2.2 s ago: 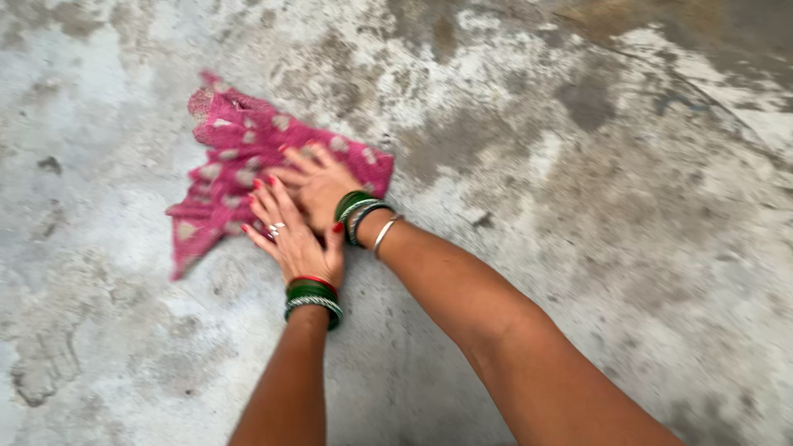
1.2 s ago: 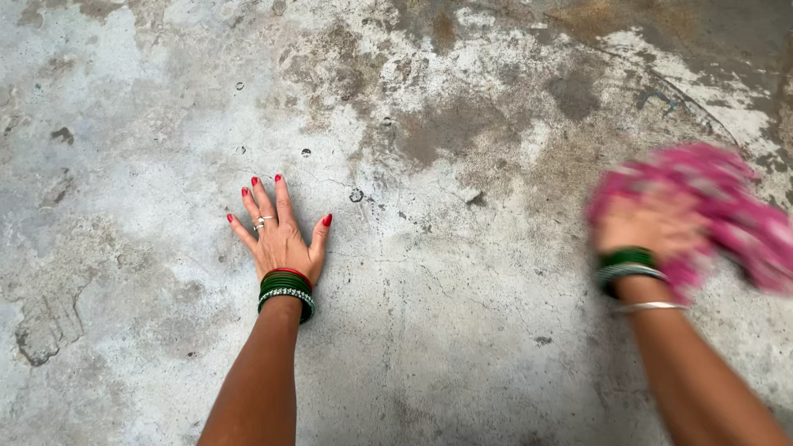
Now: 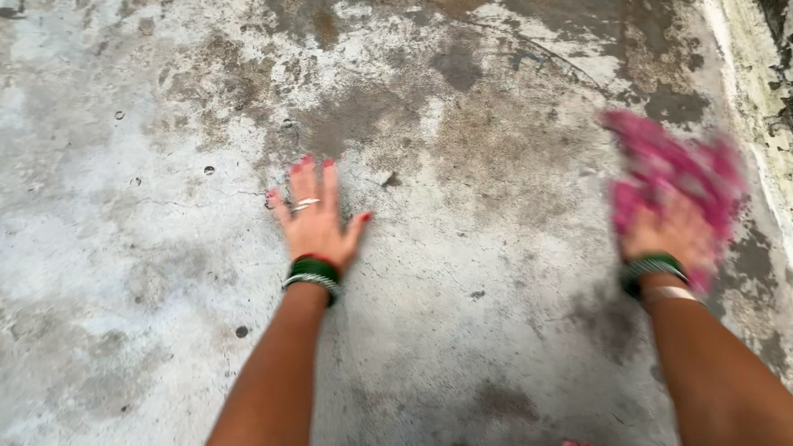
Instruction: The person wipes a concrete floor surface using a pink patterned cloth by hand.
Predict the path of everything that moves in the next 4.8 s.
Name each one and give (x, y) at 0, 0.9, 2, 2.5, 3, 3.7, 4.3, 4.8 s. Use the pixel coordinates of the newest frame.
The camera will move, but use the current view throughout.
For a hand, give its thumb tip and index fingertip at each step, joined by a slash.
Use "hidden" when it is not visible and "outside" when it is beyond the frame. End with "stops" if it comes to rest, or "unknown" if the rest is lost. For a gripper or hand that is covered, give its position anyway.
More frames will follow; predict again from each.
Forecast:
pink patterned cloth: (675, 192) (378, 228) (749, 307) (452, 256) (473, 210) (695, 287) (405, 249) (483, 153)
left hand: (366, 209)/(326, 163) (356, 196)/(310, 157) (470, 231)/(430, 180) (346, 243)/(293, 203) (344, 244)/(286, 207) (347, 237)/(294, 199) stops
right hand: (641, 207)/(671, 186) (347, 301)/(345, 251) (689, 310)/(734, 294) (407, 317)/(413, 264) (472, 246)/(471, 205) (633, 291)/(676, 274) (372, 318)/(367, 266) (486, 158)/(485, 129)

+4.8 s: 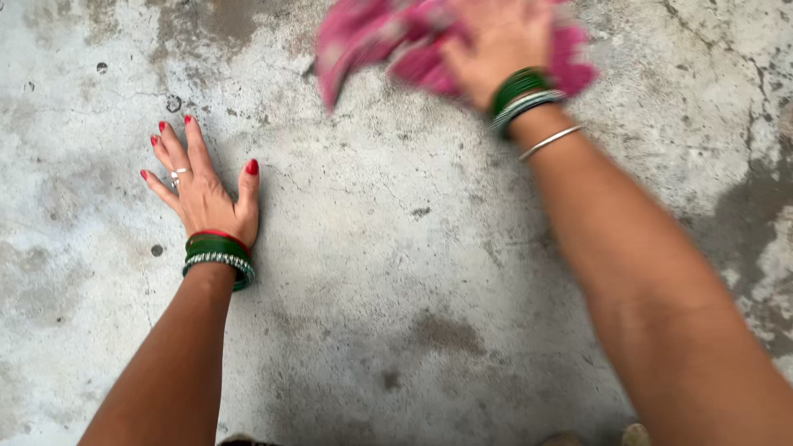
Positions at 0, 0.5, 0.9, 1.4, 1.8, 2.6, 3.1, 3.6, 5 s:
pink patterned cloth: (446, 37) (577, 26) (283, 103) (348, 105) (413, 17) (126, 170) (413, 76) (179, 106) outside
left hand: (258, 161)/(187, 120) (261, 157)/(189, 112) (244, 175)/(162, 126) (97, 202)/(7, 175) (98, 195)/(7, 166) (89, 207)/outside (102, 202)/(12, 175) (114, 208)/(7, 180) (82, 208)/outside
right hand: (447, 45)/outside outside (258, 186)/(241, 123) (356, 144)/(355, 89) (393, 39)/outside (147, 216)/(112, 168) (370, 87)/(407, 40) (117, 118)/(155, 110) outside

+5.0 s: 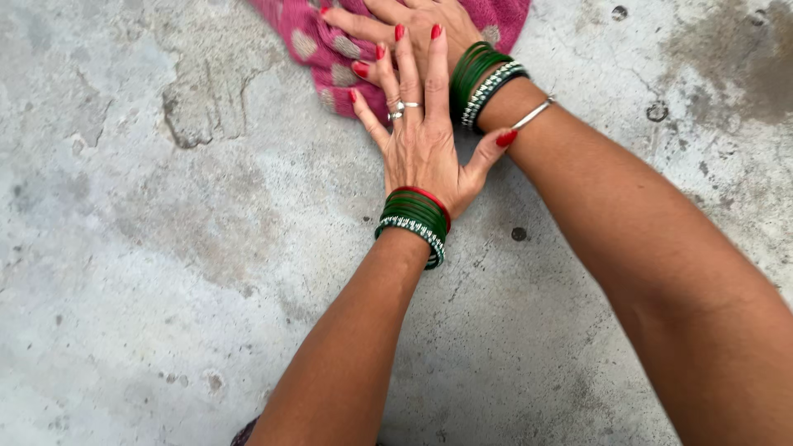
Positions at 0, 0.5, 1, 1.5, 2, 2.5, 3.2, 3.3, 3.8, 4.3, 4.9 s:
pink patterned cloth: (378, 31) (533, 44) (578, 72) (544, 141) outside (504, 177) outside outside outside (738, 266) outside
left hand: (519, 135)/(431, 35) (515, 119)/(435, 32) (513, 118)/(435, 37) (478, 108)/(406, 45) (428, 125)/(359, 50) (402, 123)/(331, 46) (712, 244)/(695, 148) (710, 247)/(692, 150) (728, 261)/(702, 159) (704, 233)/(656, 137) (698, 306)/(680, 220)
right hand: (359, 68)/(332, 6) (530, 29)/(550, 47) (520, 66)/(528, 34) (507, 164)/(505, 99) outside (424, 246)/(448, 183) outside outside outside (609, 307)/(664, 254) outside

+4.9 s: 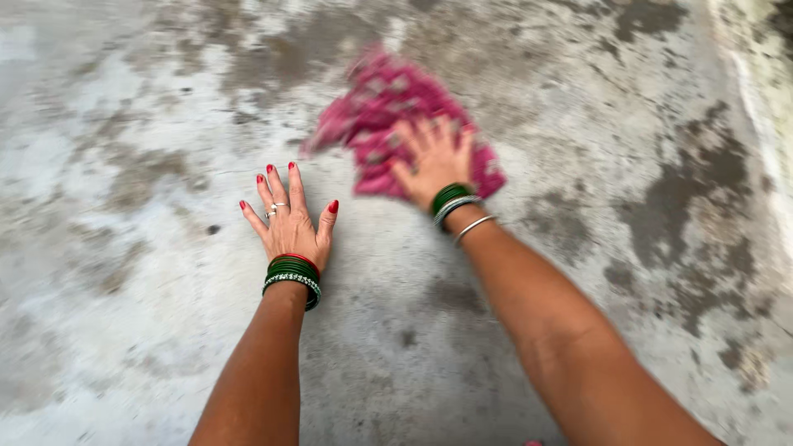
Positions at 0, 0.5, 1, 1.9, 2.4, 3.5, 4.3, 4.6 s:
pink patterned cloth: (403, 126) (633, 193) (448, 192) (715, 252) (371, 217) (655, 168) (671, 136) (686, 148)
left hand: (336, 202)/(290, 166) (416, 204)/(384, 152) (422, 193)/(388, 144) (434, 192)/(398, 141) (366, 164)/(327, 129) (461, 168)/(434, 125) (465, 154)/(433, 106) (455, 217)/(420, 175)
right hand: (392, 167)/(401, 122) (591, 208)/(635, 186) (400, 250)/(410, 206) (656, 254)/(702, 244) (319, 283)/(332, 237) (600, 189)/(639, 161) (608, 165)/(632, 124) (624, 172)/(649, 131)

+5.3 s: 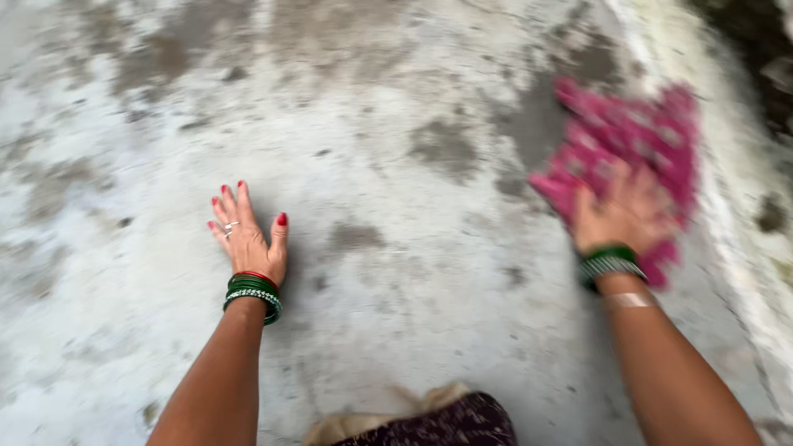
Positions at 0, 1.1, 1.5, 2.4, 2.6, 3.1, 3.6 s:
pink patterned cloth: (626, 167) (128, 131) (105, 190) (254, 155) (131, 184) (276, 76) (525, 108)
left hand: (285, 216)/(239, 186) (191, 230)/(119, 212) (193, 234)/(123, 215) (199, 233)/(126, 215) (190, 230)/(118, 215) (189, 229)/(119, 212) (188, 235)/(119, 218)
right hand: (582, 192)/(627, 164) (112, 187)/(97, 156) (141, 224)/(105, 205) (229, 217)/(220, 172) (162, 250)/(130, 226) (266, 97)/(268, 67) (510, 134)/(546, 111)

